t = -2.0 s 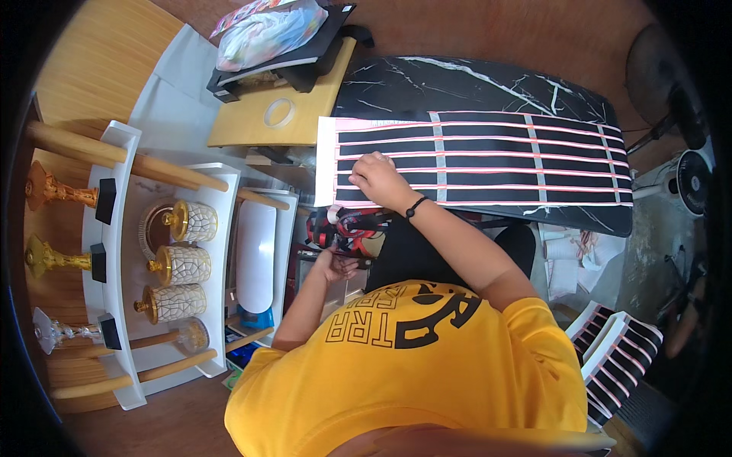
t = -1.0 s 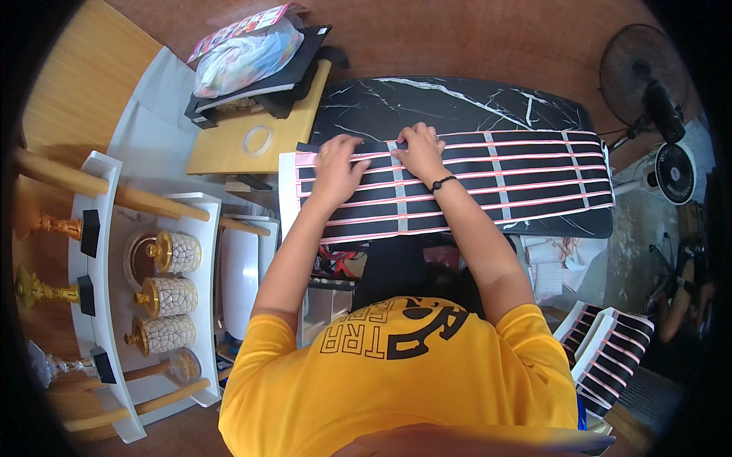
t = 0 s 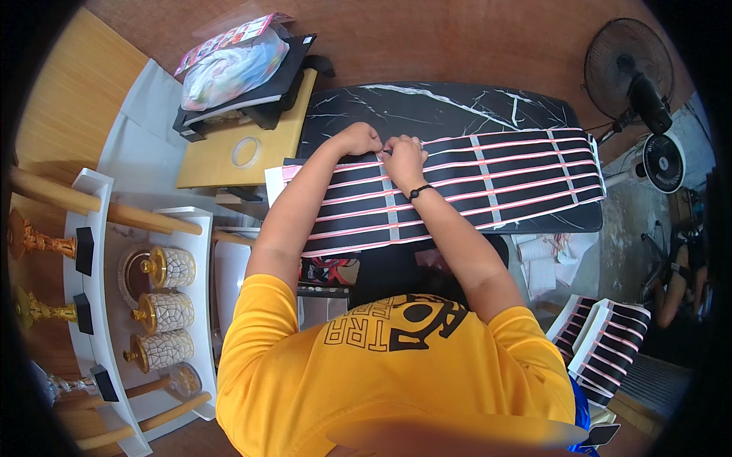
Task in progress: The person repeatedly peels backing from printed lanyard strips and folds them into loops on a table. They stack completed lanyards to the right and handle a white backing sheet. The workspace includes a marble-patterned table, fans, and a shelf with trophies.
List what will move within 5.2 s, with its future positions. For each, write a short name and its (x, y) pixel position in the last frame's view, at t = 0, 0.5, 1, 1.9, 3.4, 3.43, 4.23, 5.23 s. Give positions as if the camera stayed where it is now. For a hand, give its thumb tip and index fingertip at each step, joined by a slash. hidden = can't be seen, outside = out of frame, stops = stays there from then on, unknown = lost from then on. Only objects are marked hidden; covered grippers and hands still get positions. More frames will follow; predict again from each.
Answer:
pink printed backing sheet with black lanyard strips: (440, 189) (440, 186) (440, 184) (440, 182) (418, 184) (419, 185) (418, 179) (413, 179)
strip of grey tape: (389, 197) (383, 193) (383, 191) (384, 190) (355, 192) (356, 193) (348, 205) (333, 240)
black and red lanyard strip: (441, 144) (440, 143) (441, 141) (411, 138) stops
left hand: (379, 148)/(378, 148) (373, 130)/(366, 128) (376, 164)/(363, 160) (381, 170)/(363, 157) (339, 200)/(340, 202) (340, 202)/(340, 204) (330, 225)/(329, 226) (303, 271)/(301, 269)
right hand: (381, 157)/(387, 151) (380, 153)/(387, 149) (386, 155)/(384, 148) (385, 142)/(385, 141) (364, 179)/(365, 175) (364, 178)/(365, 174) (366, 172)/(370, 168) (365, 187)/(369, 180)

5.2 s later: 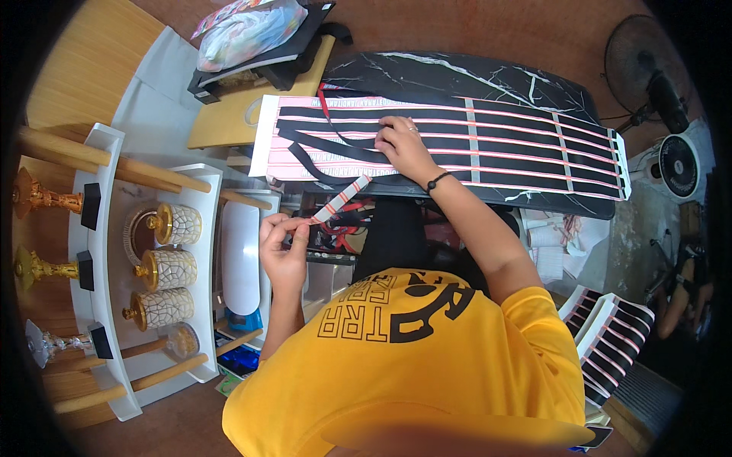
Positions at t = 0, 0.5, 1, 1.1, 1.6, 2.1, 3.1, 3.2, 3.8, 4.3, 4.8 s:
strip of grey tape: (341, 200) (351, 215) (362, 192) (362, 192) (348, 196) hidden hidden hidden hidden hidden hidden
strip of grey tape: (474, 142) (474, 142) (474, 142) (474, 142) (460, 141) (440, 146) stops
strip of grey tape: (564, 152) (564, 152) (564, 152) (564, 152) (554, 149) (540, 148) stops
left hand: (308, 226)/(305, 223) (326, 264)/(328, 256) (288, 276)/(303, 264) (271, 241)/(268, 220) (246, 171)/(236, 166) (384, 109)/(381, 94) (436, 100)/(432, 103) (437, 102)/(430, 102) (431, 101)/(430, 99) (433, 86)/(433, 87) (433, 104)/(440, 97)
right hand: (377, 149)/(381, 142) (376, 164)/(382, 157) (377, 166)/(383, 159) (377, 167)/(381, 157) (385, 160)/(384, 155) (443, 110)/(446, 101) (437, 110)/(444, 104) (440, 112)/(446, 108) (439, 125)/(454, 89) stops

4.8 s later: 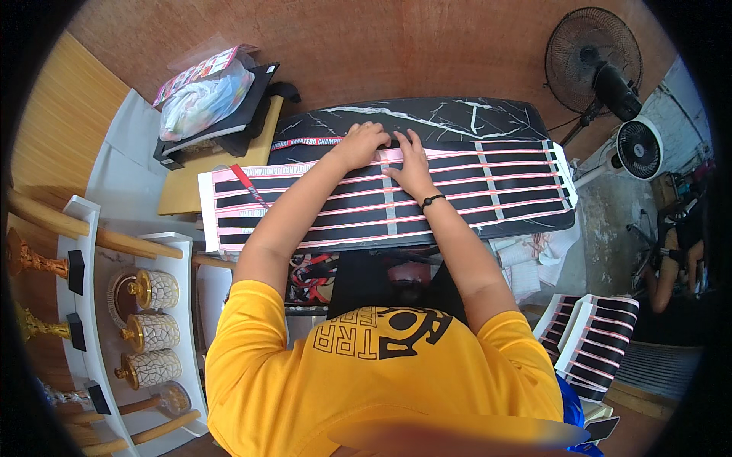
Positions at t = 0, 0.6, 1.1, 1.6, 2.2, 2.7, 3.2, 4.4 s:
strip of grey tape: (389, 194) (388, 196) (382, 187) (377, 204) (386, 205) (378, 198) (376, 216) (371, 253)
left hand: (378, 154)/(384, 145) (374, 172)/(373, 173) (369, 195)/(364, 196) (363, 216)/(358, 219) (364, 246)/(359, 248) (368, 210)/(357, 209) (362, 230)/(354, 236) (354, 278)/(355, 287)
right hand: (387, 172)/(397, 134) (395, 166)/(397, 157) (390, 162)/(393, 158) (391, 167)/(395, 167) (398, 184)/(402, 181) (398, 181)/(402, 178) (400, 190)/(403, 185) (394, 207)/(400, 201)

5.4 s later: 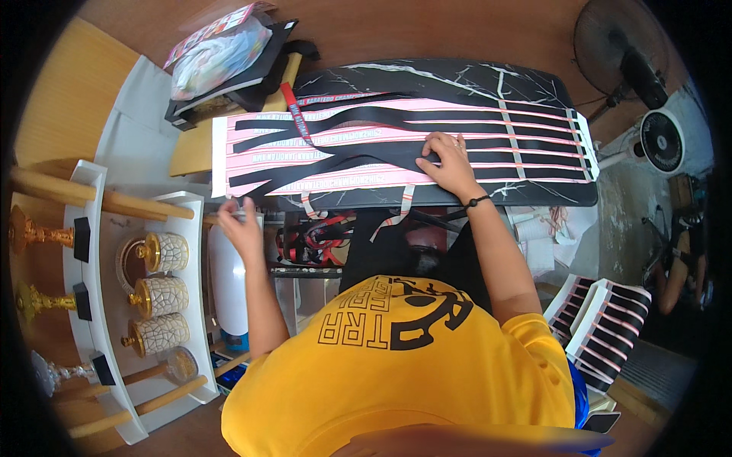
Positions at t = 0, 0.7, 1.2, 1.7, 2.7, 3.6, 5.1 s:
pink printed backing sheet with black lanyard strips: (400, 145) (393, 151) (402, 151) (405, 156) (411, 159) (414, 155) (421, 153)
strip of grey tape: (512, 139) (509, 143) (506, 144) (501, 149) stops
black and red lanyard strip: (395, 95) (384, 98) (399, 100) (395, 107) (393, 108) (395, 108) (424, 87)
left hand: (251, 203)/(240, 204) (226, 202)/(229, 205) (306, 140)/(294, 128) (479, 108)/(478, 102) (487, 108)/(480, 107) (487, 108)/(483, 110) (484, 107)/(489, 95)
right hand: (420, 163)/(429, 155) (418, 174)/(425, 163) (472, 140)/(471, 136) (496, 115)/(500, 107) (491, 113)/(497, 110) (491, 115)/(497, 111) (497, 119)/(506, 94)

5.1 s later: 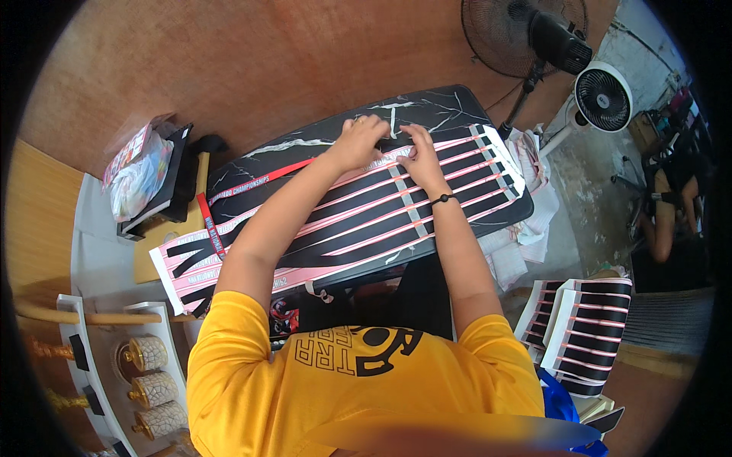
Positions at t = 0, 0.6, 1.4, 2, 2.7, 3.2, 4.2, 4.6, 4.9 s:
strip of grey tape: (406, 198) (407, 196) (400, 191) (398, 203) (413, 233) (408, 241) (408, 244) (424, 266) (429, 272)
left hand: (380, 155)/(382, 140) (388, 161)/(383, 159) (386, 204)/(379, 204) (387, 225)/(380, 227) (398, 264)/(391, 265) (397, 281)/(388, 282) (385, 286)/(374, 289) (412, 331)/(406, 329) (405, 340)/(416, 328)
right hand: (399, 161)/(400, 131) (402, 167)/(399, 156) (402, 160)/(401, 156) (412, 174)/(413, 172) (419, 179)/(421, 176) (426, 195)/(429, 193) (431, 216)/(434, 215) (431, 199)/(433, 198) (432, 204)/(430, 191)

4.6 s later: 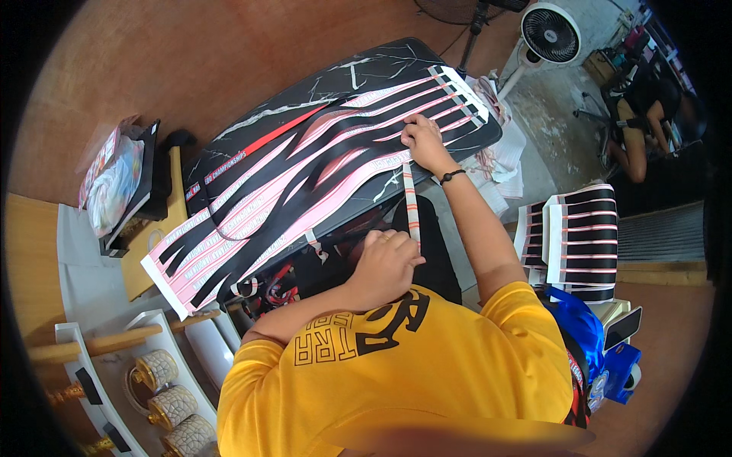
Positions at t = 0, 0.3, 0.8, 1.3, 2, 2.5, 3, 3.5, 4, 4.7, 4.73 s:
pink printed backing sheet with black lanyard strips: (311, 178) (309, 177) (307, 179) (310, 166) (323, 158) stops
strip of grey tape: (315, 243) (315, 243) (315, 243) (295, 244) hidden hidden hidden hidden hidden hidden hidden
strip of grey tape: (411, 203) (416, 211) (413, 177) (392, 197) stops
black and red lanyard strip: (281, 130) (281, 130) (281, 130) (277, 130) (289, 123) (292, 121) (296, 118) (299, 115) (306, 112) (284, 129) (285, 128)
left hand: (417, 259)/(410, 258) (411, 274)/(419, 260) (303, 204)/(270, 183) (279, 190)/(259, 161) (407, 70)/(402, 66) (418, 71)/(412, 74) (417, 69)/(413, 72) (408, 76)/(406, 70) (407, 66)/(408, 63) stops
right hand: (403, 141)/(405, 140) (405, 145)/(401, 133) (403, 145)/(397, 132) (431, 82)/(437, 74) (418, 77)/(430, 75) (418, 76)/(424, 74) (418, 79)/(422, 76) (417, 84)/(428, 72) (416, 86)/(428, 71) (430, 83)/(430, 69) (430, 84)/(430, 70)

